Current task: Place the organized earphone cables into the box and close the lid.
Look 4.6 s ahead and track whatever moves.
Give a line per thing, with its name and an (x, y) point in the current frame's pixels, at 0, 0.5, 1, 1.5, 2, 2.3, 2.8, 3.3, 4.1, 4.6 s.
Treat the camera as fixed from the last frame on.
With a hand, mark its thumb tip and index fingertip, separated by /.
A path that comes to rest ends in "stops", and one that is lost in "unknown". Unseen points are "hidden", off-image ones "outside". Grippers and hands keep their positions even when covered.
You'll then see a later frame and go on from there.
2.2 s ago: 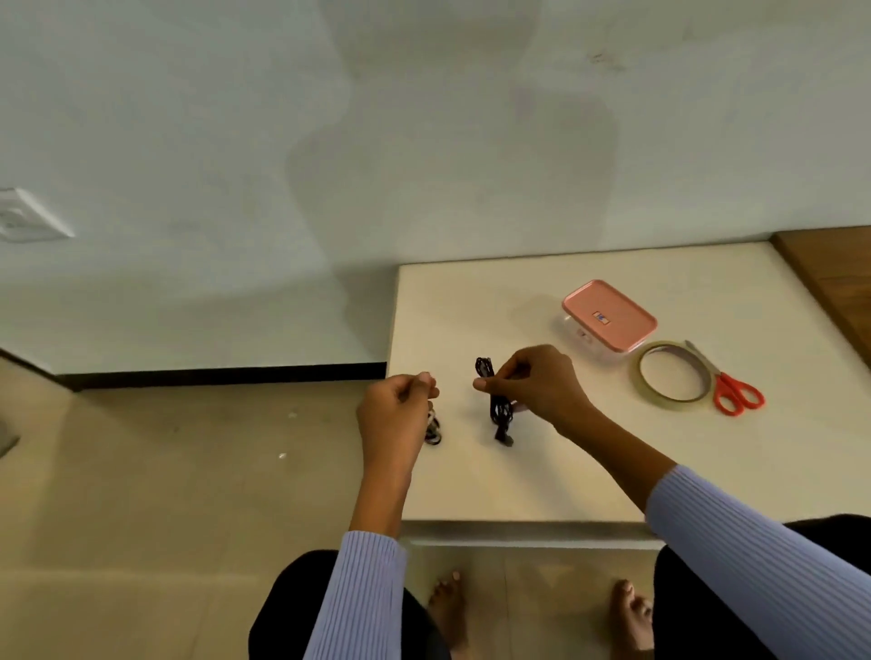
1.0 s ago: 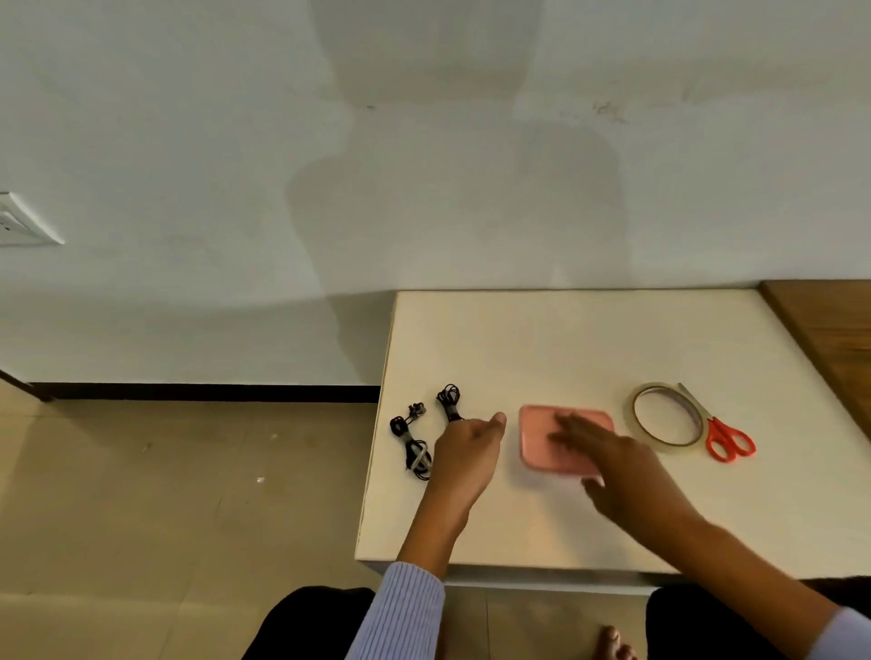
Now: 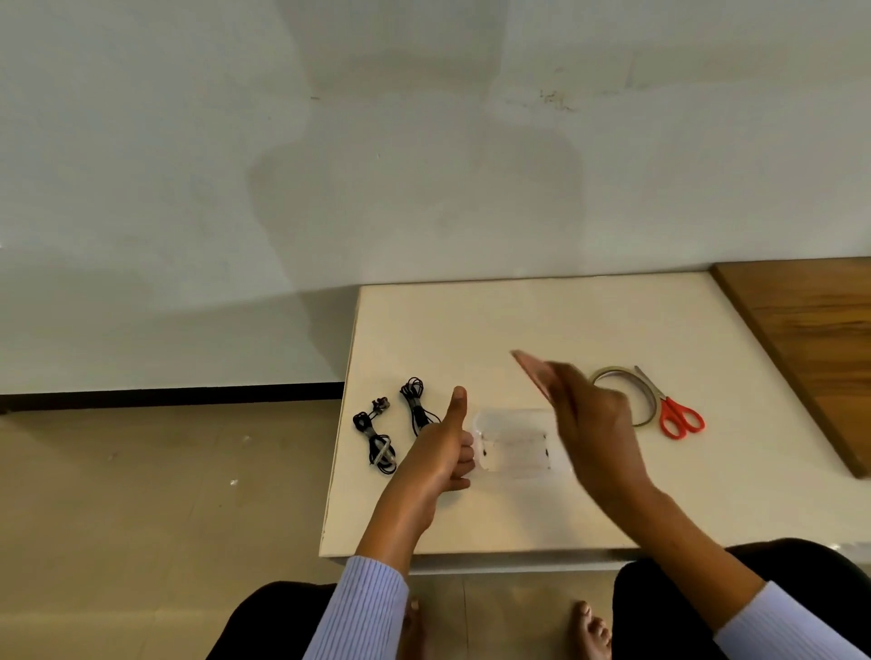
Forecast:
pink box lid: (539, 376) (519, 376) (506, 382) stops
black coiled earphones: (416, 410) (416, 410) (416, 410) (408, 397) (498, 425) (501, 442) (504, 431) (555, 409) stops
black earphones bundled with tape: (374, 438) (374, 438) (374, 438) (374, 438) (363, 411) (367, 415) (381, 409) (494, 383) (522, 435) (509, 456)
left hand: (461, 383)/(466, 440) (472, 398)/(474, 434) (421, 399)/(440, 423) (397, 401)/(416, 432) (391, 414)/(404, 439) (382, 423)/(385, 443) (381, 430)/(372, 419) (499, 398)/(494, 382) (525, 438)/(534, 424) (470, 389)/(473, 390)
right hand: (544, 372)/(531, 366) (554, 371)/(546, 374) (479, 380)/(475, 369) (408, 413)/(407, 411) (524, 438)/(505, 426) (520, 454)/(511, 449) (514, 438)/(511, 433) (530, 406)/(541, 389) (588, 408)/(567, 406) (570, 383)/(555, 377)

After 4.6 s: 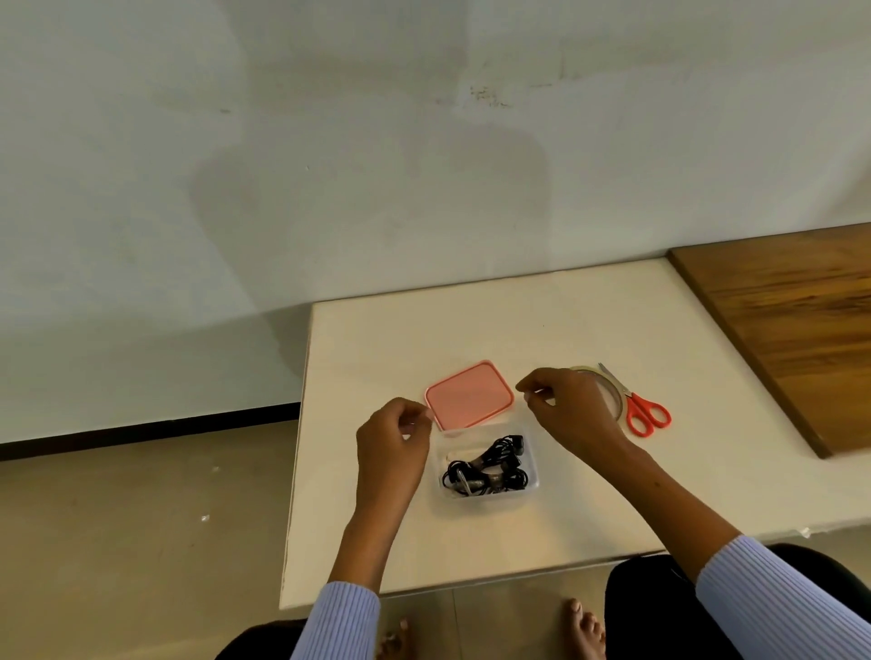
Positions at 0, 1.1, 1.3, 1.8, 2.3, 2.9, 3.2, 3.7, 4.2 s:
pink box lid: (468, 396) (489, 448) (486, 461) stops
clear plastic box: (487, 465) (487, 465) (487, 465) (487, 500) stops
left hand: (426, 410)/(430, 410) (451, 461)/(445, 454) (448, 479)/(434, 468) (443, 478)/(431, 465) (442, 476)/(426, 450) (435, 443)/(430, 438) (439, 445)/(436, 439) (433, 441)/(434, 436) (437, 482)/(431, 473)
right hand: (532, 391)/(517, 386) (529, 446)/(542, 465) (525, 458)/(538, 470) (523, 457)/(531, 457) (523, 454)/(528, 450) (517, 428)/(516, 427) (518, 431)/(517, 430) (520, 427)/(518, 428) (527, 476)/(533, 476)

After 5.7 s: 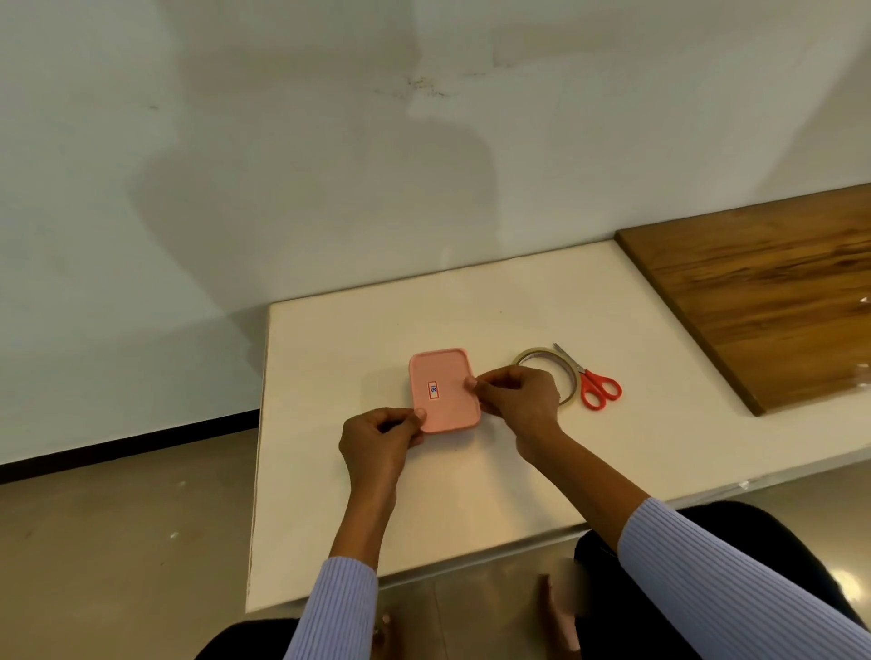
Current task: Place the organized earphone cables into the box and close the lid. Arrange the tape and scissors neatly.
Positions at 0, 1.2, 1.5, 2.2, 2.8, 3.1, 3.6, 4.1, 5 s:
pink box lid: (444, 389) (432, 371) stops
red-handled scissors: (589, 380) (589, 380) (561, 342) (583, 336) (581, 335) (576, 335) (574, 341) (568, 344) (598, 331)
roll of tape: (544, 377) (496, 370) stops
left hand: (421, 413)/(415, 411) (461, 394)/(453, 355) (509, 439)/(512, 389) (551, 455)/(520, 402) (556, 413)/(518, 389) (554, 412)/(521, 409) (557, 416)/(522, 414) (569, 421)/(524, 385) (558, 416)/(524, 409)
right hand: (468, 382)/(479, 384) (490, 403)/(474, 385) (544, 375)/(531, 359) (546, 370)/(553, 355) (546, 366)/(567, 358) (551, 360)/(563, 363) (548, 373)/(552, 379) (539, 380)/(552, 388) (557, 365)/(563, 381)

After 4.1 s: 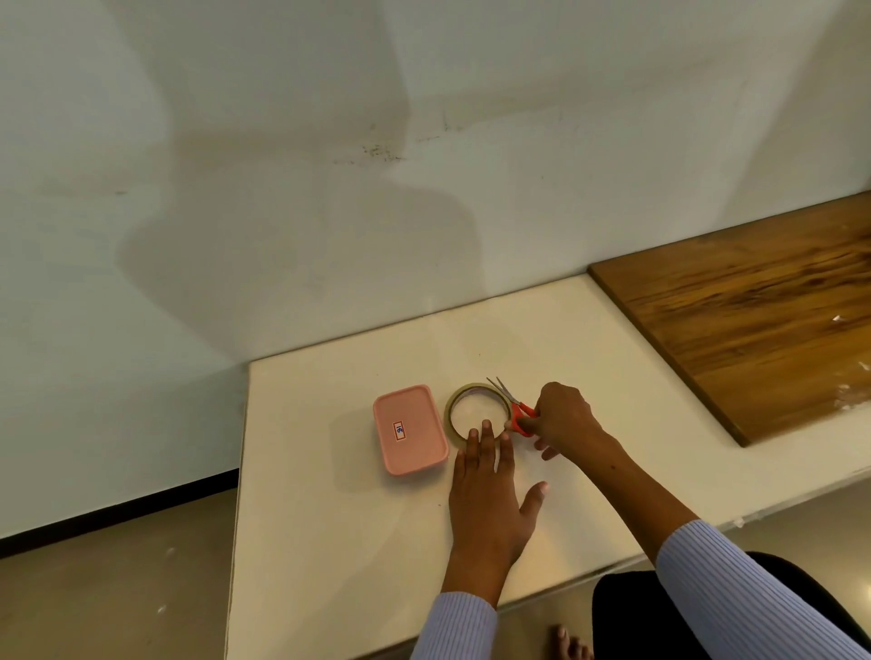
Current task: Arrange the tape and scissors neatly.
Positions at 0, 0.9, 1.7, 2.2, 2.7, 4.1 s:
red-handled scissors: (517, 410) (539, 404) (525, 399) (536, 365) (543, 405) (542, 407)
left hand: (548, 470)/(505, 431) (538, 464)/(508, 455) (514, 408)/(501, 372) (514, 409)/(499, 381) (526, 428)/(514, 418) (524, 461)/(519, 461)
right hand: (519, 424)/(534, 431) (535, 409)/(542, 426) (517, 401)/(532, 419) (519, 370)/(537, 386) (548, 413)/(557, 412) (547, 410)/(552, 410)

